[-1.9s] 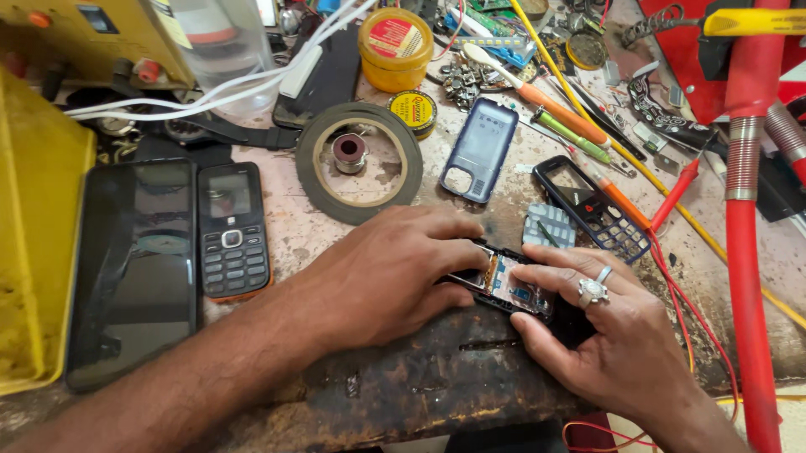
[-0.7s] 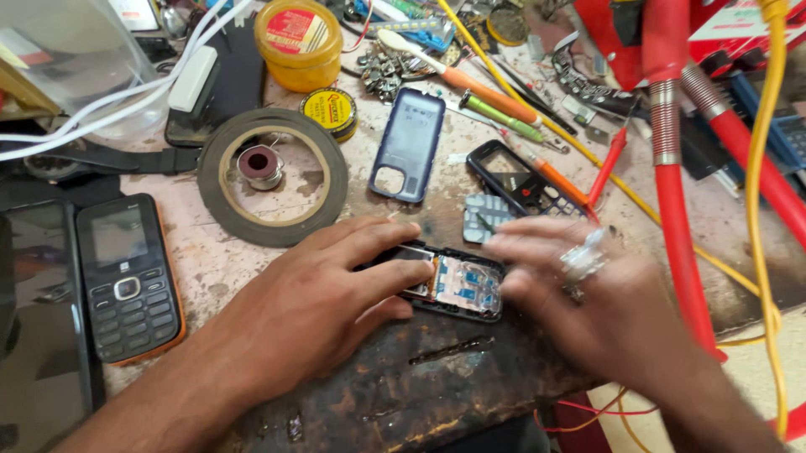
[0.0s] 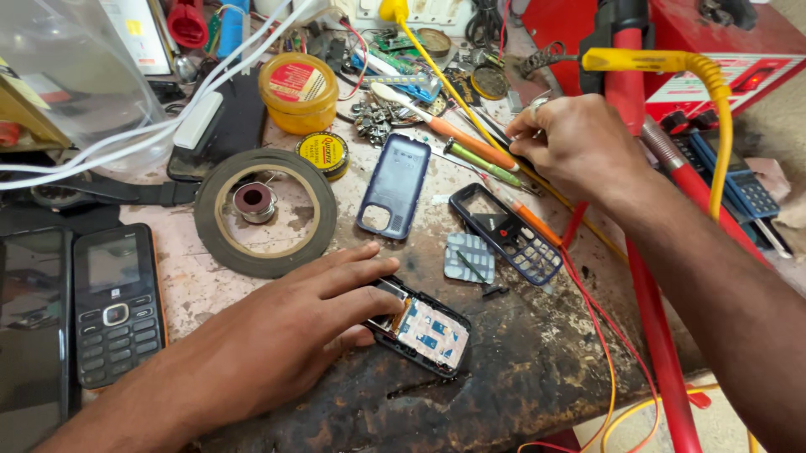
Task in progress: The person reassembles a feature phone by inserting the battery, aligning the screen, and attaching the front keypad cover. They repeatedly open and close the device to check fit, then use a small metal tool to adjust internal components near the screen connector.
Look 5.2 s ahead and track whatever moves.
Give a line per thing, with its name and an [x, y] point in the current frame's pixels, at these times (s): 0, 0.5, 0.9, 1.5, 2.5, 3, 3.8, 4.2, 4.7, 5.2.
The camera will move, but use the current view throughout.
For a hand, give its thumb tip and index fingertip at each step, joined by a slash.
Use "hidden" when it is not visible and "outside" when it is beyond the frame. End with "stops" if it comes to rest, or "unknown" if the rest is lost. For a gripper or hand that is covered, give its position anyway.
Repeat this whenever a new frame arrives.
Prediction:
opened black feature phone body: [409, 323] [427, 328] [442, 342] [415, 339] [405, 328] [411, 327] [411, 347] stops
black metal tweezers: [499, 135] [508, 160] [532, 192] [441, 334] [402, 319] [414, 319] [424, 340] [432, 334] [430, 328] [429, 338]
left hand: [370, 340]/[395, 309] [401, 355]/[415, 310] [415, 362]/[430, 331] [397, 367]/[412, 326] [387, 352]/[398, 319] [393, 349]/[404, 315] [387, 368]/[405, 333] stops
right hand: [518, 149]/[515, 130] [516, 157]/[513, 133] [548, 179]/[536, 140] [460, 319]/[459, 298] [444, 301]/[436, 289] [456, 305]/[441, 290] [443, 313]/[429, 296] [440, 314]/[428, 294] [437, 311]/[425, 294] [435, 313]/[421, 301]

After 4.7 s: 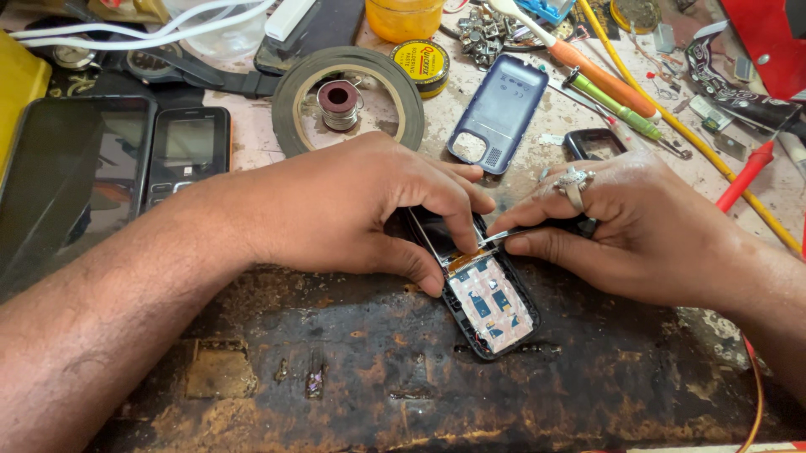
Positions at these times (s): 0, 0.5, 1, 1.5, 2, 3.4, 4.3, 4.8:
opened black feature phone body: [475, 279] [476, 281] [475, 284] [474, 281] [475, 281] [482, 157] [490, 105] [479, 109]
black metal tweezers: [526, 228] [528, 230] [528, 233] [528, 233] [536, 235] [659, 138] [546, 129] [532, 134]
left hand: [431, 305]/[467, 259] [428, 305]/[468, 260] [431, 311]/[467, 265] [428, 305]/[467, 261] [428, 305]/[467, 261] [516, 241]/[465, 132] [500, 154]/[509, 90] [496, 145]/[502, 95]
right hand: [515, 252]/[499, 228] [513, 251]/[492, 233] [516, 256]/[500, 233] [511, 258]/[491, 231] [515, 258]/[504, 230] [622, 152]/[621, 105] [570, 151]/[578, 104] [561, 162]/[562, 117]

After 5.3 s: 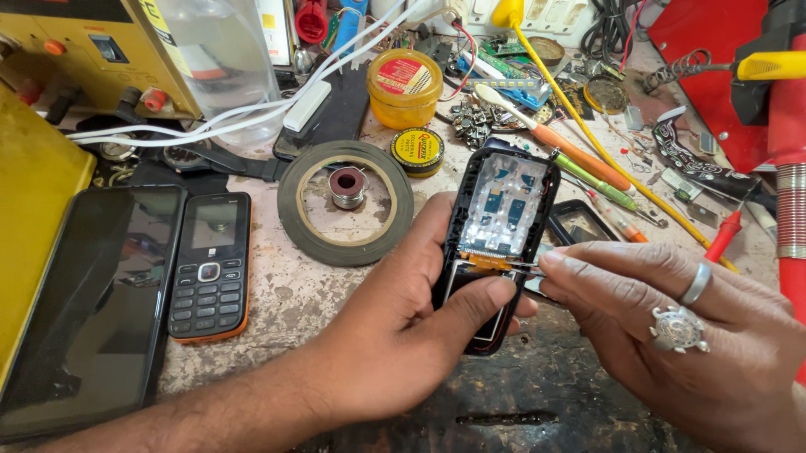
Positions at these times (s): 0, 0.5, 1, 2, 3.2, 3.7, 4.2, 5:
opened black feature phone body: [494, 249] [492, 253] [470, 232] [510, 259] [517, 261] [516, 264] [517, 269] [524, 266]
black metal tweezers: [531, 267] [521, 273] [535, 250] [578, 283] [575, 285] [576, 289] stops
left hand: [504, 285]/[510, 228] [504, 291]/[504, 241] [481, 264]/[484, 205] [503, 302]/[504, 245] [505, 305]/[500, 259] [504, 304]/[497, 266] [504, 312]/[499, 271] [508, 306]/[501, 272]
right hand: [574, 291]/[553, 263] [551, 290]/[546, 267] [547, 276]/[557, 236] [554, 296]/[583, 226] [548, 300]/[595, 215] [546, 304]/[593, 219] stops

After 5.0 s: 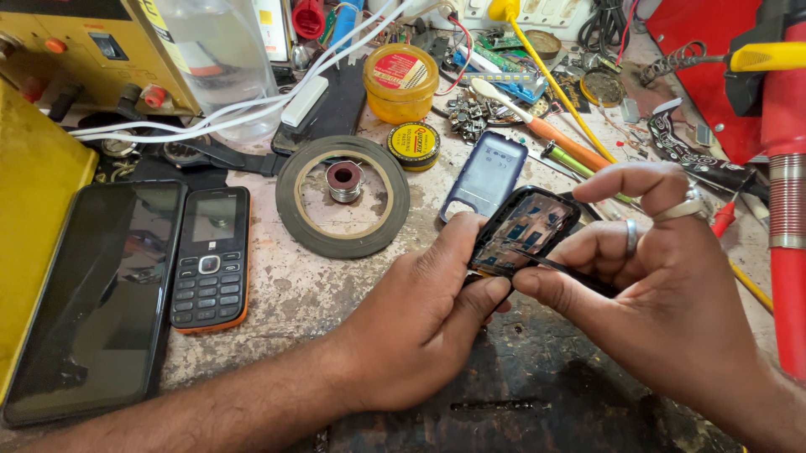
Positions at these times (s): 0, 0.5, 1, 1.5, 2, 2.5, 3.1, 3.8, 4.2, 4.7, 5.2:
opened black feature phone body: [514, 245] [508, 248] [499, 250] [494, 247] [498, 251] [497, 251] [494, 247] [498, 253] [496, 255] [506, 257] [509, 260]
black metal tweezers: [564, 271] [580, 266] [575, 274] [571, 274] [576, 279] [578, 278] [580, 274] [573, 282] stops
left hand: [498, 283]/[492, 252] [501, 284]/[497, 246] [493, 284]/[493, 241] [494, 285]/[485, 250] [493, 285]/[489, 251] [495, 285]/[491, 250] [495, 284]/[486, 245] [495, 288]/[489, 252] [495, 289]/[487, 247] [499, 297]/[491, 245] [500, 300]/[495, 257]
right hand: [537, 284]/[584, 204] [554, 283]/[598, 197] [545, 289]/[587, 212] [541, 287]/[585, 216] [540, 289]/[583, 223] [544, 291]/[589, 224] [549, 292]/[598, 225] [537, 292]/[583, 229] [529, 292]/[584, 222] [530, 294]/[589, 214] [529, 296]/[577, 203]

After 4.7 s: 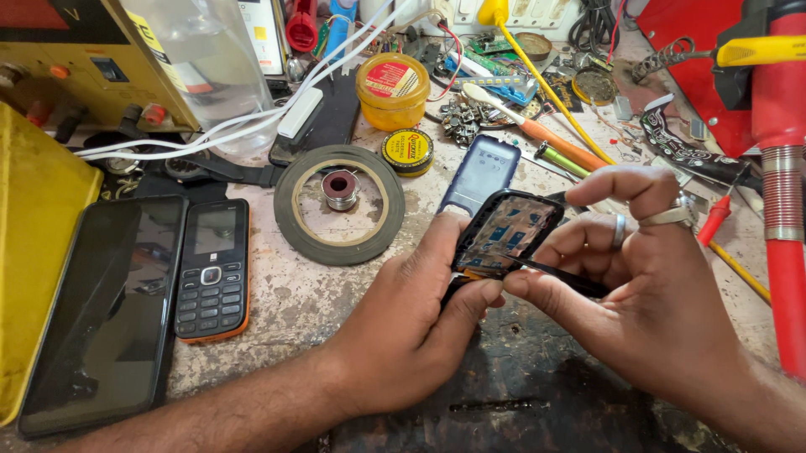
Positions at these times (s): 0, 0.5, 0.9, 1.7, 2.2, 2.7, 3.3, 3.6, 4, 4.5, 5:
opened black feature phone body: [496, 250] [499, 253] [485, 262] [497, 293] [501, 294] [504, 293] [507, 293] [510, 295] stops
black metal tweezers: [560, 276] [561, 278] [613, 221] [596, 232] [593, 224] [587, 237] [584, 243] [592, 246] [582, 248] [605, 243] [598, 245]
left hand: [491, 289]/[481, 239] [492, 292]/[486, 251] [492, 285]/[498, 249] [482, 305]/[526, 254] [500, 294]/[529, 273] [498, 315]/[526, 267] [501, 316]/[530, 274] [505, 317]/[529, 281] [503, 320]/[532, 278] [505, 312]/[531, 283] [506, 305]/[532, 282]
right hand: [522, 286]/[578, 205] [522, 288]/[564, 196] [578, 233]/[594, 175] [540, 273]/[547, 190] [551, 265]/[550, 193] [522, 311]/[535, 193] [517, 315]/[531, 197] [521, 312]/[540, 202] [521, 314]/[544, 183] [526, 319]/[548, 189] [517, 316]/[535, 191]

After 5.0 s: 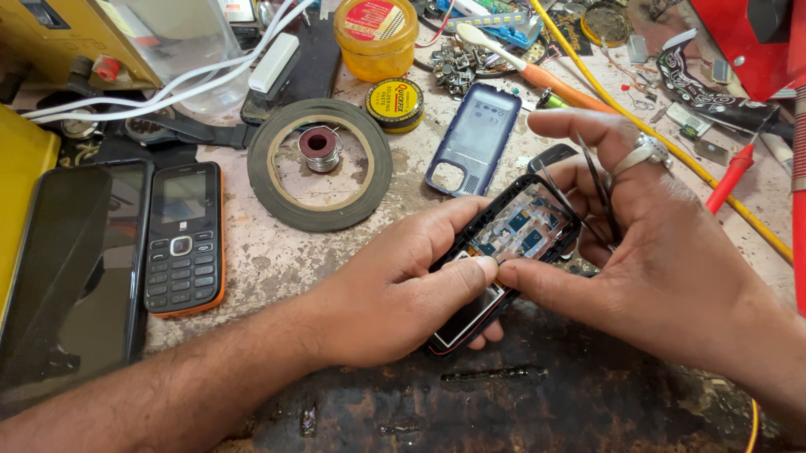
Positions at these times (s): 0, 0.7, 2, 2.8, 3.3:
opened black feature phone body: [499, 260] [501, 260] [504, 255] [473, 303] [447, 268]
black metal tweezers: [594, 191] [588, 185] [583, 197] [742, 180] outside
left hand: [490, 265]/[521, 240] [489, 274]/[526, 240] [486, 263]/[512, 251] [436, 369]/[451, 231] [372, 194]/[397, 122]
right hand: [504, 277]/[526, 136] [507, 274]/[527, 137] [513, 285]/[521, 134] [691, 142]/[673, 84] [531, 316]/[494, 212]

